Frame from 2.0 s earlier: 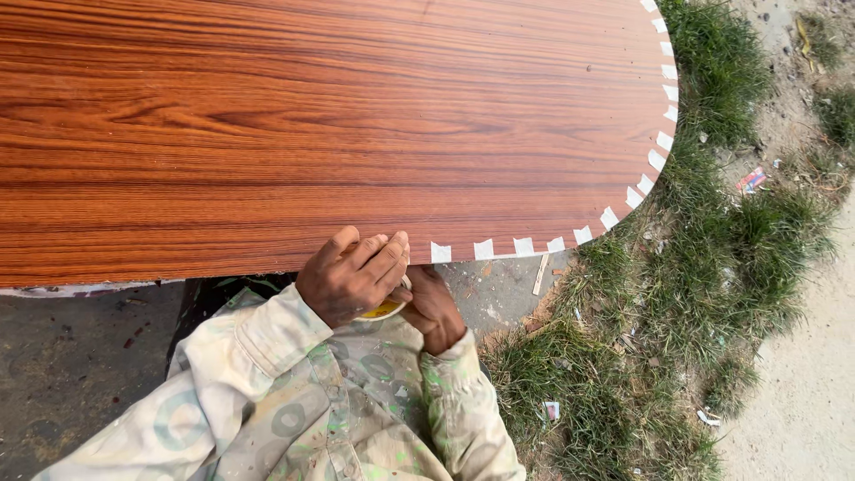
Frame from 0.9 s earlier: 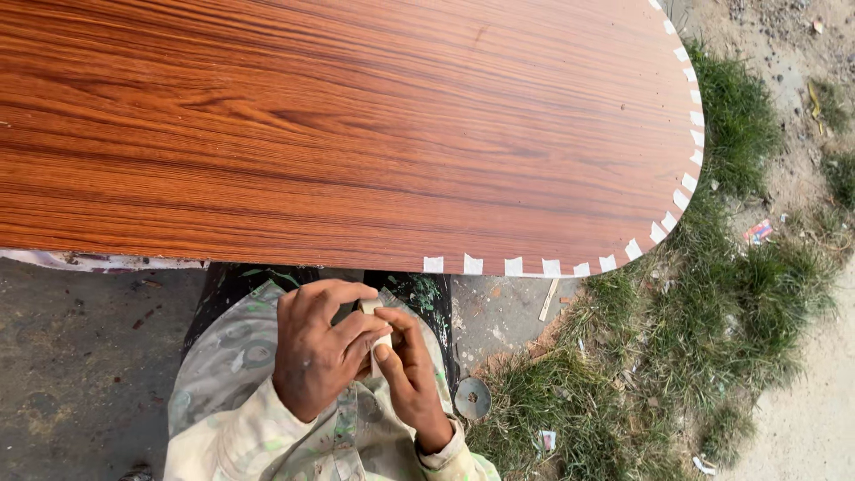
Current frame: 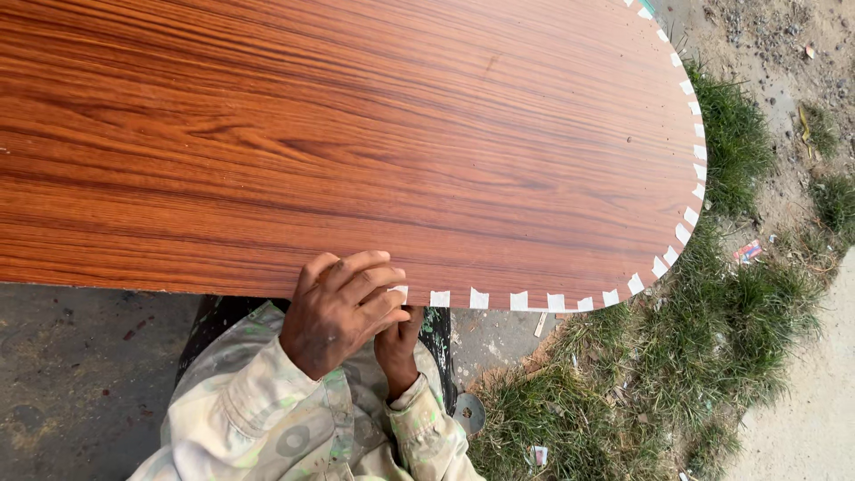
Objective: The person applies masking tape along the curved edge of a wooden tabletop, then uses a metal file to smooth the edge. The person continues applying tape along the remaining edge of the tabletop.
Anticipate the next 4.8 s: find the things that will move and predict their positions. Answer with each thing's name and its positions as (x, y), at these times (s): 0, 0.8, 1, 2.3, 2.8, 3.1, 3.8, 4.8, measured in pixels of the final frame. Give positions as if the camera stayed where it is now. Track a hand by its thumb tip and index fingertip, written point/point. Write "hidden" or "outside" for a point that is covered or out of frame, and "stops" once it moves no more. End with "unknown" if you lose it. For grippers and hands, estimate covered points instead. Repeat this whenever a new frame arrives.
roll of masking tape with yellow core: (383, 330) (358, 341) (373, 340) (358, 328) (359, 334) (359, 327) (341, 355) (328, 361)
left hand: (401, 314)/(399, 288) (403, 314)/(401, 277) (395, 300)/(399, 276) (373, 296)/(357, 275) (369, 299)/(373, 286) (360, 296)/(371, 274) (340, 362)/(326, 332) (335, 327)/(316, 307)
right hand: (387, 300)/(388, 282) (392, 296)/(377, 300) (375, 345)/(369, 321) (368, 303)/(355, 300) (363, 291)/(367, 273) (379, 289)/(372, 270) (343, 374)/(341, 338) (342, 350)/(333, 350)

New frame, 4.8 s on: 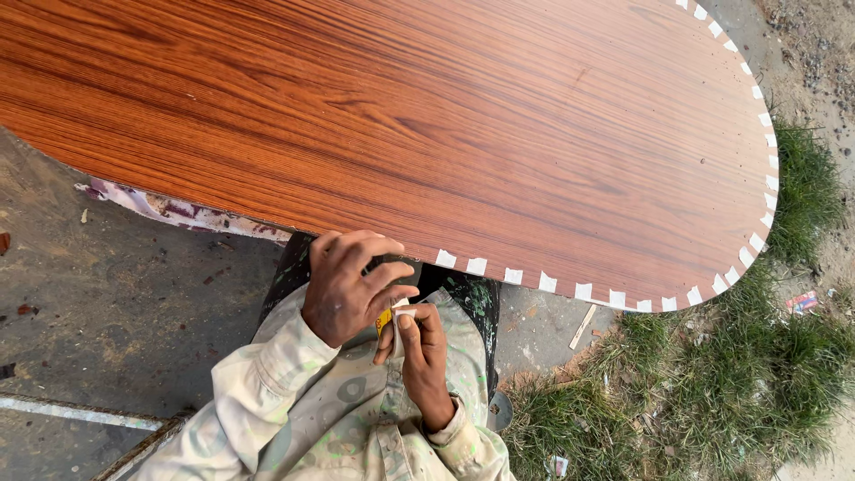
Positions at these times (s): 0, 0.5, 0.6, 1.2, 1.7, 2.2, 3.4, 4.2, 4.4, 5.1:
roll of masking tape with yellow core: (393, 325) (414, 315) (416, 316) (430, 318) (426, 314) (435, 316) (385, 309) (389, 301) (391, 298) (386, 294)
left hand: (415, 289)/(402, 268) (402, 271)/(404, 266) (377, 280)/(372, 274) (423, 264)/(400, 268) (416, 271)/(393, 271) (348, 256)/(338, 273) (401, 267)/(398, 259) (407, 267)/(411, 242) (397, 264)/(407, 243) (407, 246)/(412, 227)
right hand: (407, 317)/(398, 316) (431, 316)/(421, 313) (434, 316)/(424, 314) (448, 316)/(438, 316) (443, 310)/(434, 308) (453, 313)/(443, 312) (400, 283)/(384, 282) (403, 270)/(402, 257) (406, 269)/(398, 254) (400, 278)/(390, 267)

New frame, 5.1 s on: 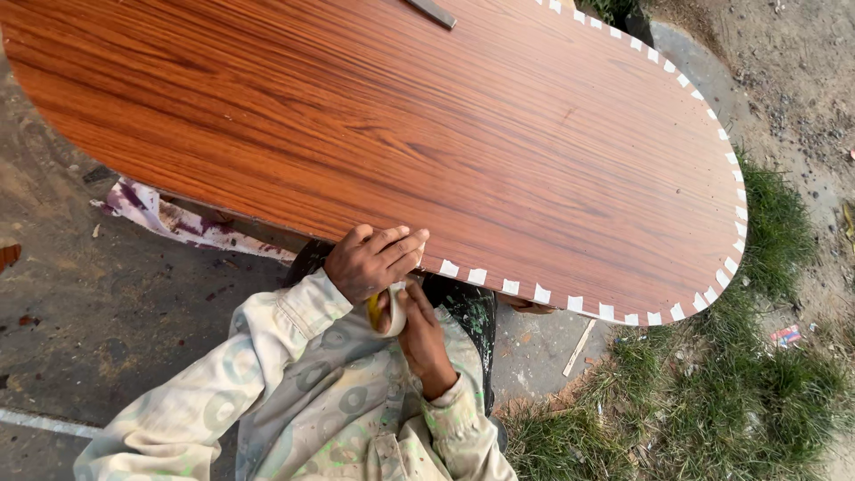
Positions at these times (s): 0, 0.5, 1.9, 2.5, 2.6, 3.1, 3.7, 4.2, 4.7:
roll of masking tape with yellow core: (387, 310) (371, 307) (361, 328) (369, 296) (370, 295) (372, 295) (362, 287) (351, 299) (335, 310)
left hand: (410, 261)/(416, 244) (370, 321)/(355, 301) (366, 313)/(364, 307) (390, 254)/(382, 248) (391, 256)/(382, 250) (389, 270)/(388, 248) (387, 270)/(387, 242) (342, 284)/(337, 259) (338, 301)/(334, 293)
right hand: (402, 294)/(392, 285) (361, 336)/(359, 303) (357, 333)/(362, 302) (380, 284)/(375, 272) (379, 283)/(377, 268) (380, 262)/(377, 243) (396, 245)/(382, 246) (352, 312)/(346, 282) (339, 315)/(343, 282)

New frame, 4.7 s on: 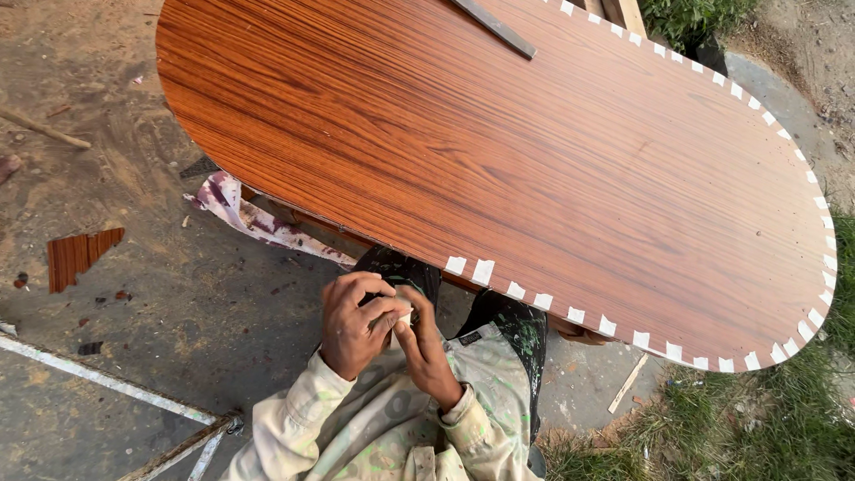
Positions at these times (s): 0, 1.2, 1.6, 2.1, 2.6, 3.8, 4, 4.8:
roll of masking tape with yellow core: (398, 318) (413, 292) (413, 289) (389, 310) (387, 327) (379, 284) (385, 276) (385, 271)
left hand: (403, 310)/(400, 302) (433, 264)/(432, 243) (419, 263)/(432, 246) (416, 258)/(434, 235) (404, 320)/(390, 298) (407, 248)/(390, 238) (416, 237)/(393, 220) (398, 253)/(400, 237)
right hand: (401, 323)/(406, 292) (422, 268)/(418, 252) (429, 264)/(417, 263) (410, 292)/(392, 281) (388, 343)/(386, 304) (388, 268)/(387, 250) (390, 263)/(389, 246) (405, 239)/(394, 248)

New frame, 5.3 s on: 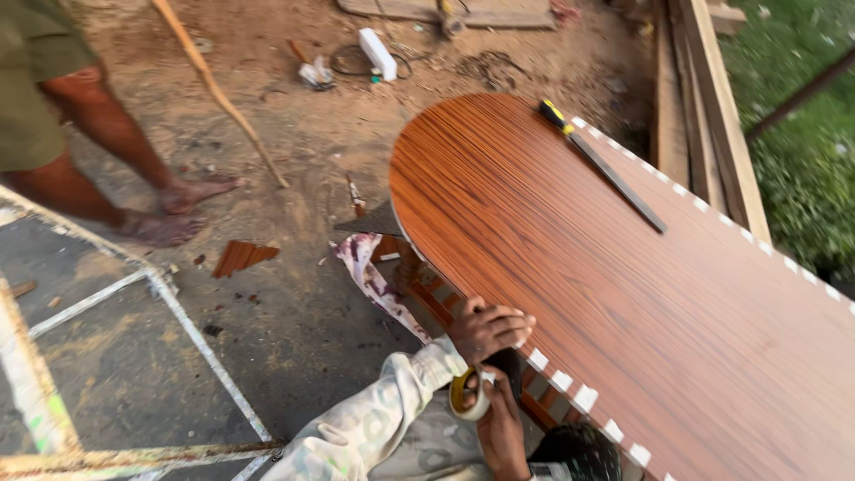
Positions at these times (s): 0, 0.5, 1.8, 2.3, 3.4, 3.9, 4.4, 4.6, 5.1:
roll of masking tape with yellow core: (469, 394) (457, 377) (462, 352) (462, 350) (446, 358) (427, 363) (459, 375) (465, 376) (452, 372)
left hand: (521, 336)/(533, 325) (464, 378)/(455, 353) (500, 332)/(487, 304) (470, 339)/(485, 319) (448, 363)/(442, 347) (455, 332)/(447, 327) (450, 329)/(448, 321) (468, 323)/(463, 332) (442, 343)/(433, 337)
right hand: (488, 380)/(479, 367) (453, 399)/(456, 368) (467, 356)/(465, 348) (474, 346)/(475, 334) (438, 374)/(440, 353) (440, 347)/(433, 340) (465, 378)/(458, 373) (470, 381)/(464, 375) (455, 375)/(448, 371)

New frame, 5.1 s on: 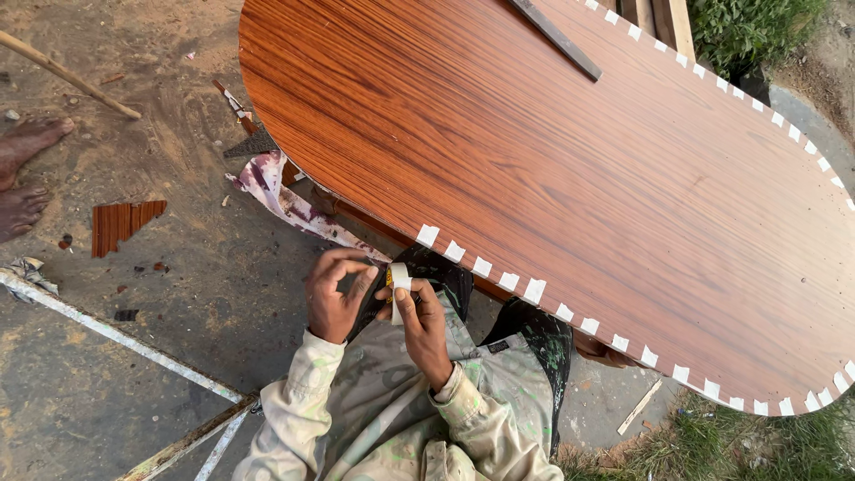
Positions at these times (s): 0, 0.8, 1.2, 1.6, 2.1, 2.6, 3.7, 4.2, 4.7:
roll of masking tape with yellow core: (398, 290) (373, 270) (381, 251) (380, 251) (370, 257) (440, 272) (444, 272) (440, 280) (536, 316)
left hand: (378, 269)/(367, 262) (416, 229)/(410, 220) (419, 222)/(393, 199) (397, 235)/(402, 221) (400, 227)/(403, 213) (383, 233)/(362, 210) (314, 182)/(322, 193) (281, 137)/(291, 138) (296, 115)/(306, 102)
right hand: (401, 293)/(394, 289) (397, 247)/(383, 245) (397, 238)/(388, 232) (396, 230)/(386, 229) (397, 219)/(389, 227) (452, 270)/(453, 254) (452, 267)/(451, 261) (454, 282)/(452, 270) (568, 302)/(560, 294)

